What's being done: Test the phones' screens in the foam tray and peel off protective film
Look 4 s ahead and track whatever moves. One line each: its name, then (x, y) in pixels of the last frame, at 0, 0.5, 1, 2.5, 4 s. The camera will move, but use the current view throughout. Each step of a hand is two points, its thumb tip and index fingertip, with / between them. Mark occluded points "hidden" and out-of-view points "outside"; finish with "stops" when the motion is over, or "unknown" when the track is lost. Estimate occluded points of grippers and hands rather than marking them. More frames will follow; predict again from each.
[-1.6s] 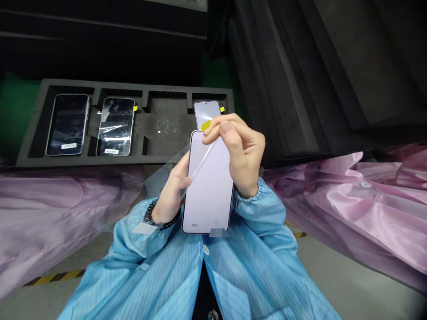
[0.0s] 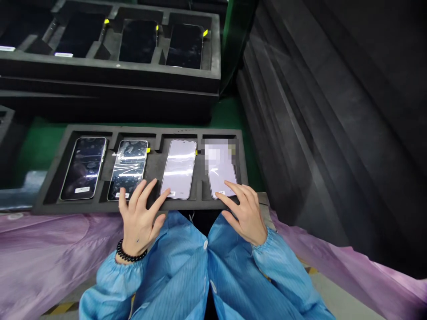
left hand: (166, 215)/(168, 190) (163, 213)/(167, 188) (170, 167)/(175, 146) (162, 218)/(167, 192) (153, 212)/(159, 182)
right hand: (224, 208)/(216, 194) (222, 208)/(216, 193) (219, 167)/(217, 149) (223, 208)/(216, 193) (224, 209)/(221, 186)

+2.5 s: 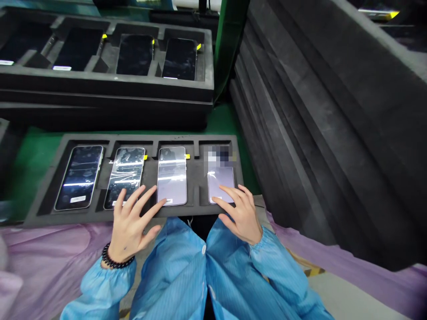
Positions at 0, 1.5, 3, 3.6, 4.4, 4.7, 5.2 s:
left hand: (160, 225)/(164, 198) (150, 219)/(156, 189) (158, 192)/(166, 170) (172, 190)/(180, 176) (173, 186)/(179, 169) (175, 184)/(180, 166) (176, 186)/(182, 169)
right hand: (220, 212)/(213, 198) (221, 213)/(218, 191) (207, 193)/(204, 181) (237, 183)/(229, 173) (234, 181)/(232, 167) (234, 178)/(231, 166) (234, 181)/(228, 170)

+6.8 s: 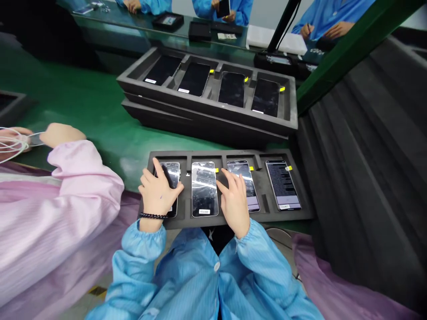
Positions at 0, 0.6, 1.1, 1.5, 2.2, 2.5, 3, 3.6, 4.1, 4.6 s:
left hand: (180, 180)/(154, 158) (157, 209)/(162, 189) (151, 201)/(157, 180) (158, 191)/(163, 173) (146, 191)/(161, 178) (154, 181)/(164, 170) (153, 183)/(157, 167) (153, 182)/(161, 171) (152, 181)/(160, 170) (162, 175)/(164, 163)
right hand: (226, 190)/(213, 182) (212, 202)/(205, 190) (212, 194)/(208, 179) (210, 188)/(207, 175) (214, 181)/(209, 182) (204, 179)/(202, 170) (215, 176)/(210, 173) (197, 175)/(195, 165) (212, 175)/(211, 166) (216, 181)/(212, 175)

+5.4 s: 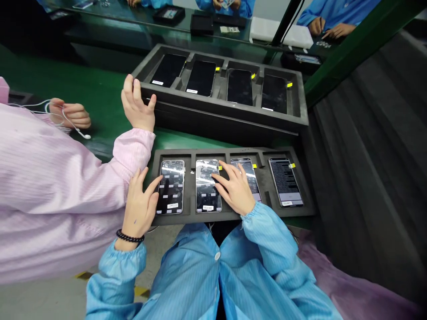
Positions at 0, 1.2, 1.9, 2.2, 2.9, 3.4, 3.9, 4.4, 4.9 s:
left hand: (156, 192)/(162, 177) (156, 201)/(162, 186) (159, 207)/(167, 186) (156, 213)/(164, 196) (168, 213)/(175, 194) (144, 213)/(152, 192) (155, 208)/(149, 185) (142, 207)/(141, 185) (149, 206)/(151, 184)
right hand: (216, 183)/(211, 176) (208, 196)/(204, 187) (217, 203)/(212, 196) (207, 206)/(202, 196) (216, 201)/(211, 192) (211, 214)/(207, 212) (185, 221)/(181, 211) (159, 228)/(157, 213) (220, 207)/(214, 207)

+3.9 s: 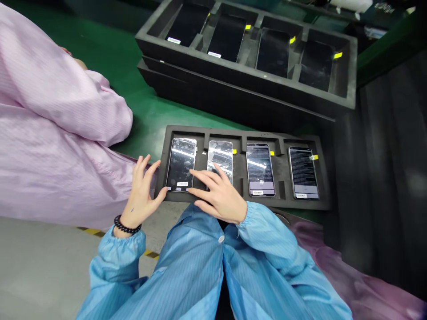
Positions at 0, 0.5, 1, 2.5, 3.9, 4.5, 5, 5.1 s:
left hand: (166, 185)/(160, 161) (153, 182)/(153, 160) (160, 182)/(162, 161) (193, 155)/(195, 143) (182, 163)/(176, 147) (179, 190)/(171, 169) (170, 204)/(170, 189) (169, 201)/(168, 192)
right hand: (196, 201)/(192, 191) (169, 204)/(167, 190) (234, 192)/(226, 191) (212, 153)/(212, 147) (232, 165)/(231, 156) (231, 191)/(228, 179) (231, 200)/(228, 196) (230, 196)/(228, 198)

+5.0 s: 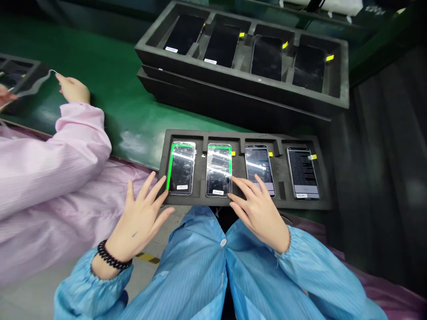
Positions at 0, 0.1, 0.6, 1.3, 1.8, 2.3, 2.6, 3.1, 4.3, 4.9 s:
left hand: (170, 207)/(170, 192) (169, 204)/(169, 195) (153, 200)/(164, 189) (159, 196)/(163, 174) (168, 193)/(163, 169) stops
right hand: (231, 201)/(228, 197) (230, 197)/(228, 199) (238, 200)/(231, 198) (230, 197)/(223, 194) (208, 200)/(208, 196) (211, 190)/(207, 187) (210, 163)/(205, 156) (211, 157)/(209, 153) (234, 158)/(229, 156) (235, 196)/(231, 201)

